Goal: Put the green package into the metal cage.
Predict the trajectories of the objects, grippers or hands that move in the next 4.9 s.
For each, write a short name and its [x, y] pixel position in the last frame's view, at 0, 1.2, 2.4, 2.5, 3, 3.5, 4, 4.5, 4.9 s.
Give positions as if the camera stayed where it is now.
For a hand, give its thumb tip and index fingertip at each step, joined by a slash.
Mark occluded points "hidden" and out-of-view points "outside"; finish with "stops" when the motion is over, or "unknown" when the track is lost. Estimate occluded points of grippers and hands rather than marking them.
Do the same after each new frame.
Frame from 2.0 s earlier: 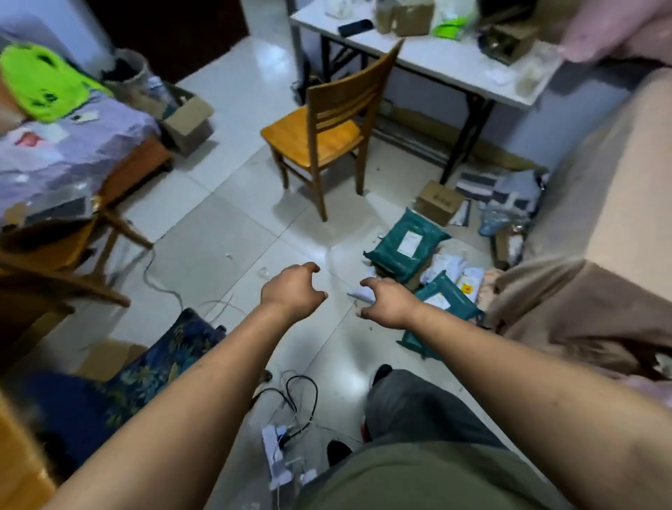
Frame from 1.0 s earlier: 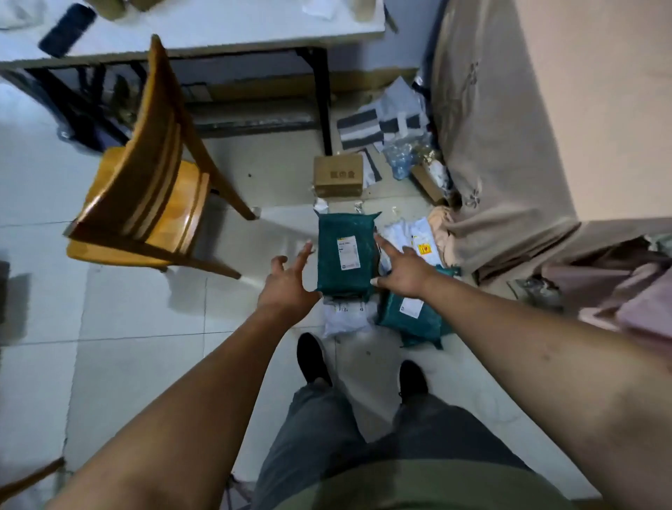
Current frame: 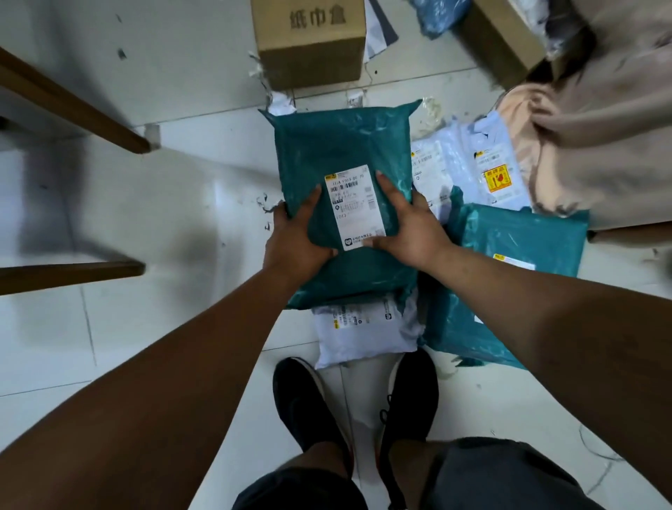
green plastic mailer package: [346, 202] hidden hidden hidden hidden hidden outside outside outside

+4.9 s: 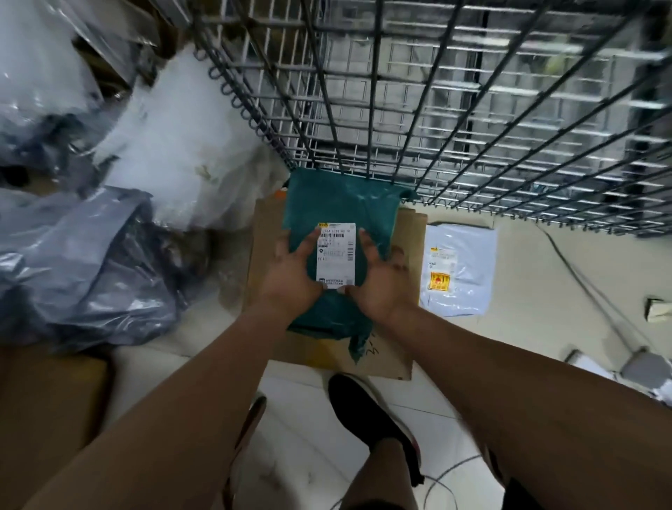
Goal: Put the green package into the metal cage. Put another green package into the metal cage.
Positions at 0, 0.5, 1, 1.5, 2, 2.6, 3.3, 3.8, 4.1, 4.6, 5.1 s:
green plastic mailer package: [338, 252] [341, 300] stops
left hand: [331, 282]/[319, 227] [506, 323]/[460, 141] unknown
right hand: [339, 285]/[365, 228] [537, 346]/[529, 207] unknown

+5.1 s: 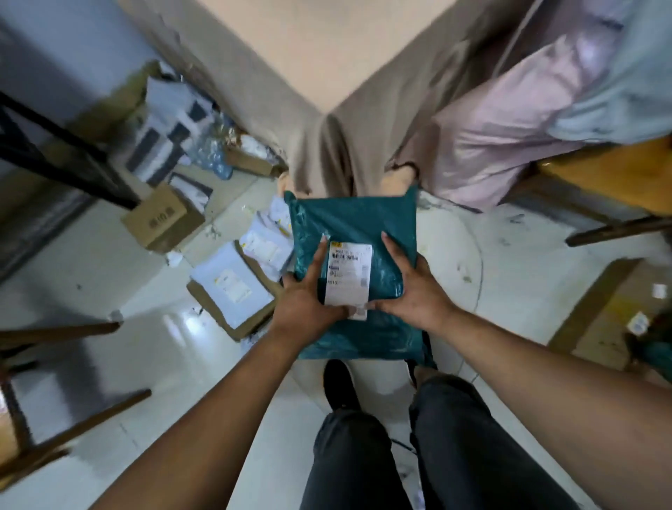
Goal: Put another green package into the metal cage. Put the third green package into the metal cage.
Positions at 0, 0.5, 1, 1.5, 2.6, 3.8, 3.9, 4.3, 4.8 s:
green plastic mailer package: [355, 276] [639, 315] outside outside outside outside outside hidden hidden
left hand: [357, 308]/[321, 238] [565, 325]/[641, 186] outside outside outside outside outside outside [523, 449]/[448, 417]
right hand: [364, 305]/[389, 231] [588, 350]/outside outside outside outside outside outside outside [563, 376]/[516, 316]

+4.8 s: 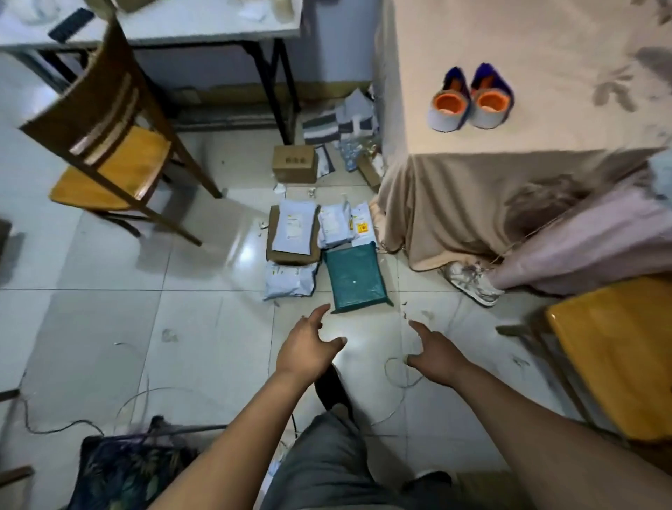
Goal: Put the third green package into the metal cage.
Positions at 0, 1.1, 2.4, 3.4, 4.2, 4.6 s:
green mailer package with handwritten label: [355, 277] [352, 275] [305, 244] [297, 241] [378, 304] [499, 414]
left hand: [345, 338]/[329, 304] [347, 286]/[330, 272] [324, 242]/[316, 254] [277, 242]/[278, 237] [361, 321]/[373, 272] [460, 408]/[491, 361]
right hand: [402, 360]/[412, 323] [358, 281]/[375, 260] [310, 275]/[324, 239] [316, 250]/[337, 222] [379, 333]/[419, 300] [473, 432]/[534, 419]

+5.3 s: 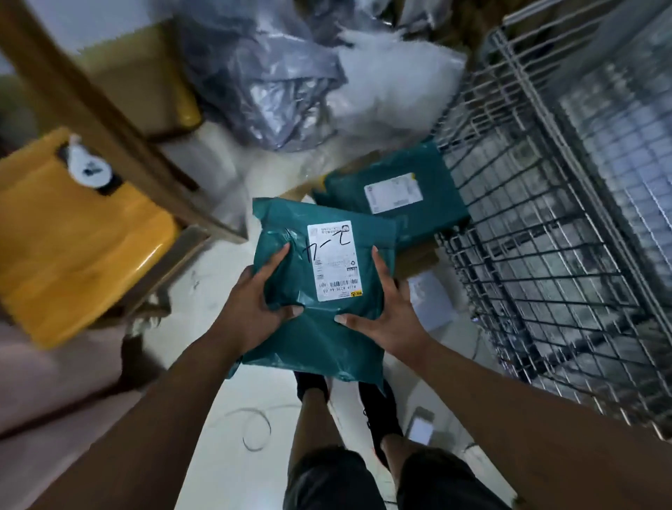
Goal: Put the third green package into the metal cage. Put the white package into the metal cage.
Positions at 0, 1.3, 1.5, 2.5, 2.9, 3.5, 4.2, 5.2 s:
green mailer package with handwritten label: [320, 289] [395, 210] [406, 203] [398, 180] stops
left hand: [304, 305]/[292, 236] [407, 183]/[429, 141] [397, 179]/[408, 132] [17, 406]/outside outside outside outside outside
right hand: [340, 315]/[383, 246] [421, 207]/[469, 195] [402, 203]/[425, 174] [117, 437]/[51, 351] outside outside outside outside

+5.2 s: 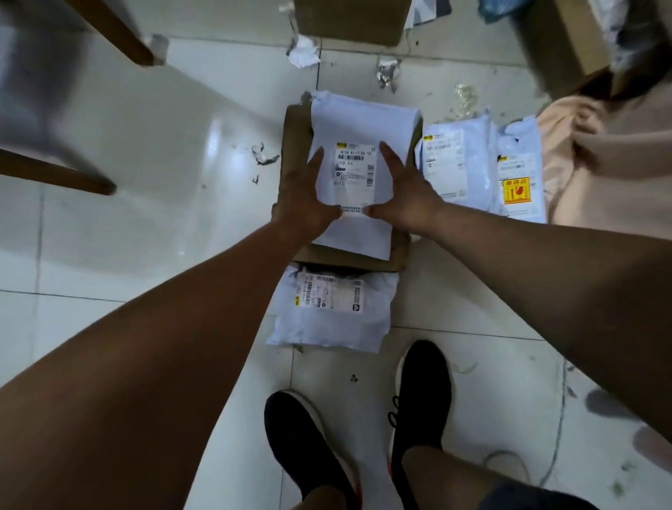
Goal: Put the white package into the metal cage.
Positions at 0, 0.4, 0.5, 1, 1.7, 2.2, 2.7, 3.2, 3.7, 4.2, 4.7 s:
flat white mailer package: [355, 176] [357, 176] [359, 170] [434, 3] hidden hidden hidden hidden outside outside outside
right hand: [357, 214]/[385, 145] [359, 216]/[389, 142] [365, 217]/[397, 138] unknown

